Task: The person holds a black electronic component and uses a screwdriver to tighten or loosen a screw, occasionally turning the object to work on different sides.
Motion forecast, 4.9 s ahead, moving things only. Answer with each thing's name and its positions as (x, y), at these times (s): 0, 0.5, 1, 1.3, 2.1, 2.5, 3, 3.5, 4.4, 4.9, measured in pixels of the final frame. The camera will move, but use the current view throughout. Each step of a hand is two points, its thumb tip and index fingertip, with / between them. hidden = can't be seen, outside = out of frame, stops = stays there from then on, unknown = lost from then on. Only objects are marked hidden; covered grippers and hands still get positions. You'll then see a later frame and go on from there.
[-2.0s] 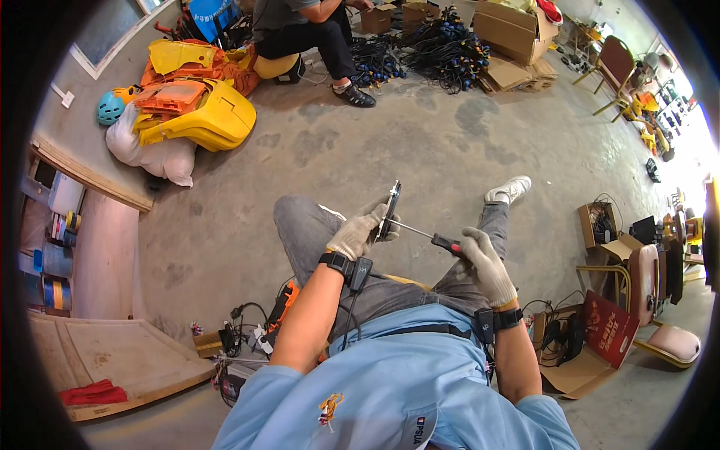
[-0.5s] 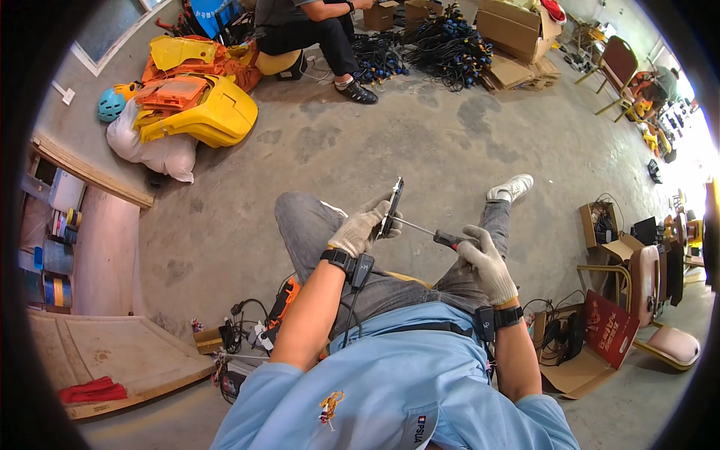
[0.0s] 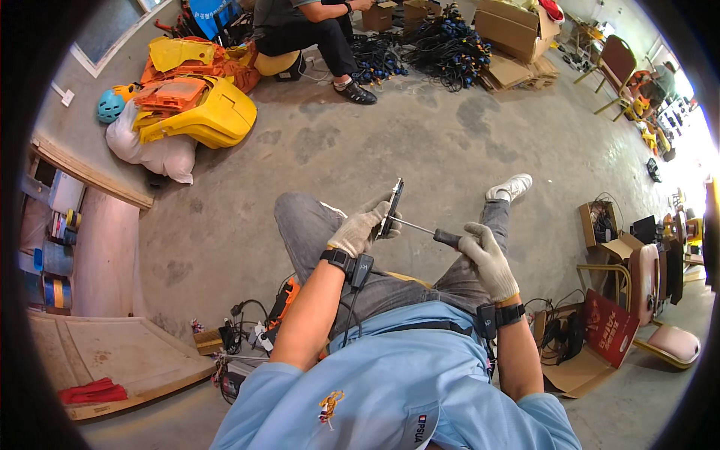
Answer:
screwdriver with black and red handle: (438, 234) (437, 235) (437, 234) (437, 236) (447, 221) (477, 222) (474, 231) (472, 235) (479, 224) (475, 225)
flat black oval component: (391, 208) (392, 208) (392, 208) (392, 208) (372, 195) (373, 196) (374, 199) (375, 194) (219, 282) hidden
left hand: (383, 202)/(392, 195) (384, 201)/(393, 194) (384, 202)/(392, 194) (384, 202)/(393, 194) (357, 183)/(381, 192) (340, 181)/(385, 188) (344, 182)/(386, 190) (374, 188)/(390, 193) (225, 284)/(228, 281) (269, 370)/(270, 370)
right hand: (464, 241)/(466, 228) (464, 241)/(462, 233) (463, 241)/(458, 236) (459, 245)/(455, 238) (471, 231)/(461, 232) (487, 225)/(476, 231) (478, 234)/(472, 240) (476, 232)/(469, 235) (485, 222)/(479, 227) (481, 223)/(477, 228)

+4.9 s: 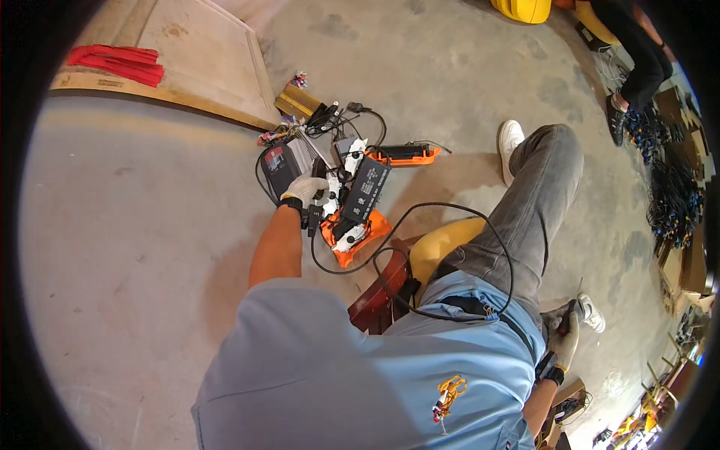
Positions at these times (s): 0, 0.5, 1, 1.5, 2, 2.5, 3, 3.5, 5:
screwdriver with black and red handle: (570, 308) (571, 311) (570, 310) (571, 318) (568, 319) (565, 312) (566, 310) (561, 300) (619, 317)
black rectangular charger with white lettering: (366, 189) (366, 189) (366, 189) (366, 189) (366, 189) (366, 189) (352, 148) (373, 148) (373, 148)
left hand: (326, 184)/(325, 184) (324, 204)/(318, 196) (335, 235)/(332, 228) (362, 244)/(357, 245) (368, 254)/(361, 250) (373, 238)/(369, 236) (366, 188)/(364, 188) (376, 167)/(372, 177) (630, 262)/(622, 274)
right hand: (573, 314)/(568, 312) (574, 315)/(568, 315) (573, 316)/(567, 316) (571, 322)/(565, 323) (568, 325)/(562, 326) (569, 317)/(562, 321) (568, 319)/(561, 322) (564, 301)/(557, 304) (608, 328)/(610, 293)

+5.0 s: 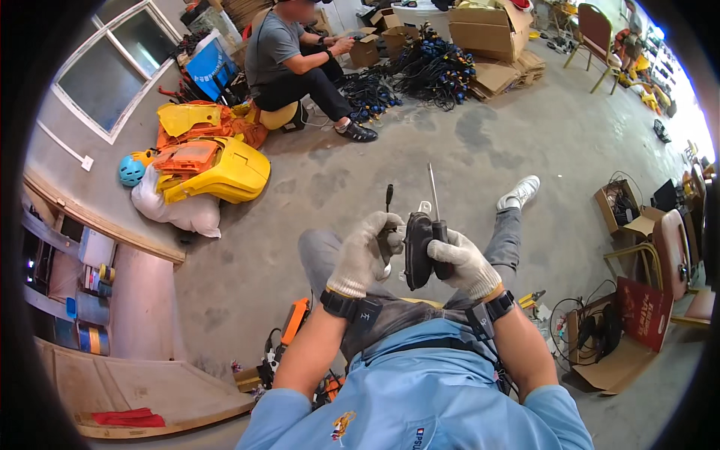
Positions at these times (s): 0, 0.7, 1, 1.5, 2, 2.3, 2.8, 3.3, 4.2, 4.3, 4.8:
screwdriver with black and red handle: (439, 222) (426, 231) (429, 229) (423, 238) (421, 243) (426, 239) (419, 247) (450, 246) (447, 256) stops
black oval component with white bracket and short cable: (419, 247) (410, 257) (414, 256) (416, 260) (412, 267) (411, 260) (405, 265) (401, 250) stops
left hand: (379, 214)/(394, 221) (410, 247)/(420, 239) (415, 244)/(428, 249) (411, 244)/(414, 240) (398, 242)/(423, 255) (394, 236)/(423, 245) (402, 246)/(415, 260) (393, 231)/(409, 239) (391, 237)/(405, 228) (391, 237)/(406, 229) (401, 246)/(408, 230)
right hand: (436, 244)/(416, 232) (418, 253)/(415, 251) (422, 254)/(423, 250) (419, 262)/(422, 250) (416, 264)/(416, 257) (416, 259)/(419, 254) (415, 265)/(418, 263) (458, 265)/(455, 248) (462, 265)/(456, 255) stops

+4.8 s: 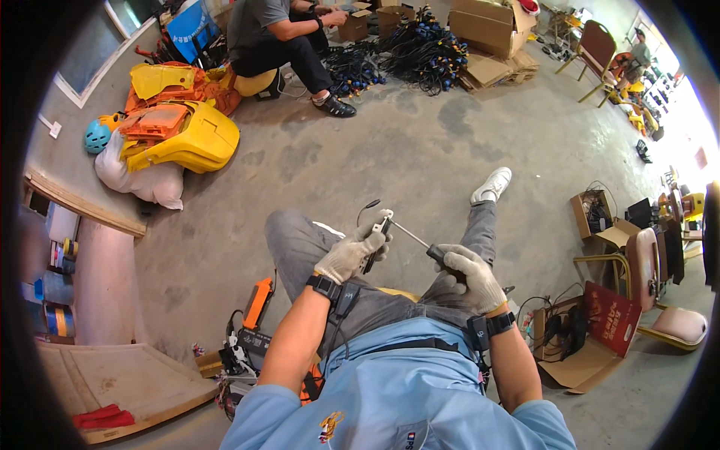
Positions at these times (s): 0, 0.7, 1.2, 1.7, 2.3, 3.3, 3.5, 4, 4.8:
screwdriver with black and red handle: (431, 249) (433, 251) (433, 240) stops
right hand: (449, 256)/(438, 249) (446, 265)/(441, 252) (463, 243)/(453, 238) (462, 242)/(457, 238) (462, 243)/(460, 238) (465, 236)/(458, 231) stops

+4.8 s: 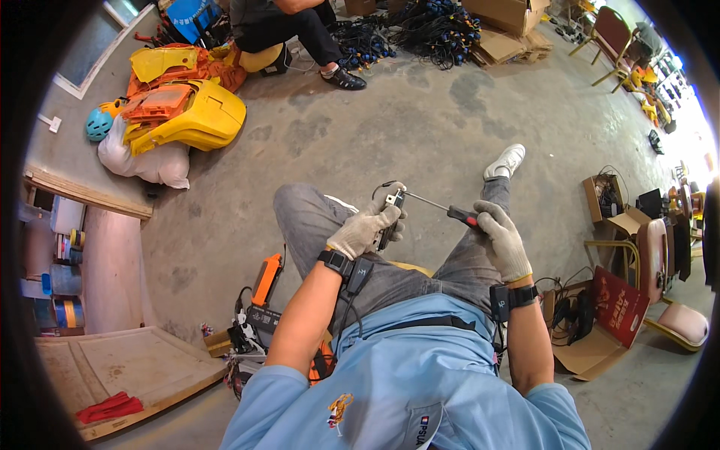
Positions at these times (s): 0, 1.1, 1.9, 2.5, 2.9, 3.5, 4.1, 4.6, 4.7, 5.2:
black oval component with white bracket and short cable: (389, 218) (390, 219) (390, 217) (389, 216) (389, 216) (389, 216) (382, 210) (377, 206) (380, 208) (383, 211)
left hand: (397, 208)/(400, 188) (395, 207)/(399, 186) (395, 208)/(397, 187) (395, 208)/(399, 187) (396, 208)/(398, 186) (396, 208)/(400, 186) (388, 203)/(389, 187) (384, 214)/(392, 196) (386, 216)/(394, 197) (392, 219)/(400, 201)

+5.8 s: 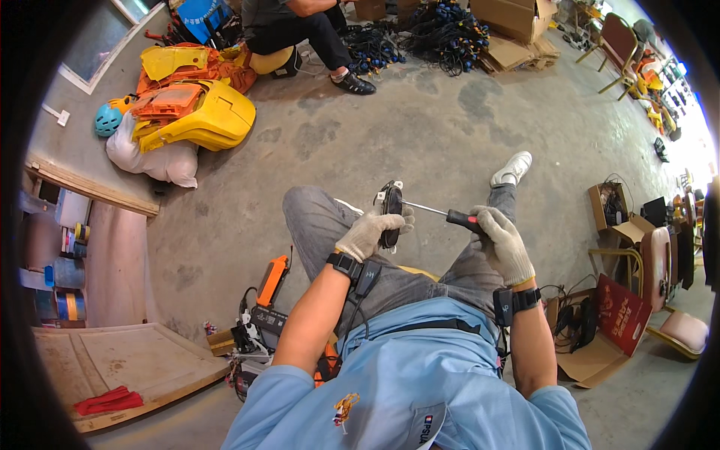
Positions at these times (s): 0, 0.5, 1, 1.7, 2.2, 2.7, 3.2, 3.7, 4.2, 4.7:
screwdriver with black and red handle: (449, 215) (450, 212) (450, 213) (440, 216) (438, 217) (441, 222) stops
left hand: (401, 220)/(406, 208) (401, 218)/(406, 207) (397, 216)/(400, 206) (401, 219)/(402, 213) (402, 218)/(402, 219) (405, 230)/(405, 224) (404, 234)/(402, 228) (402, 235)/(401, 232) stops
right hand: (485, 213)/(473, 212) (483, 212)/(473, 210) (484, 213)/(473, 210) (475, 212)/(463, 213) (474, 211)/(461, 214) (471, 219)/(461, 219) (460, 234)/(451, 239) (477, 217)/(461, 225) (471, 223)/(462, 225) (472, 223)/(464, 221)

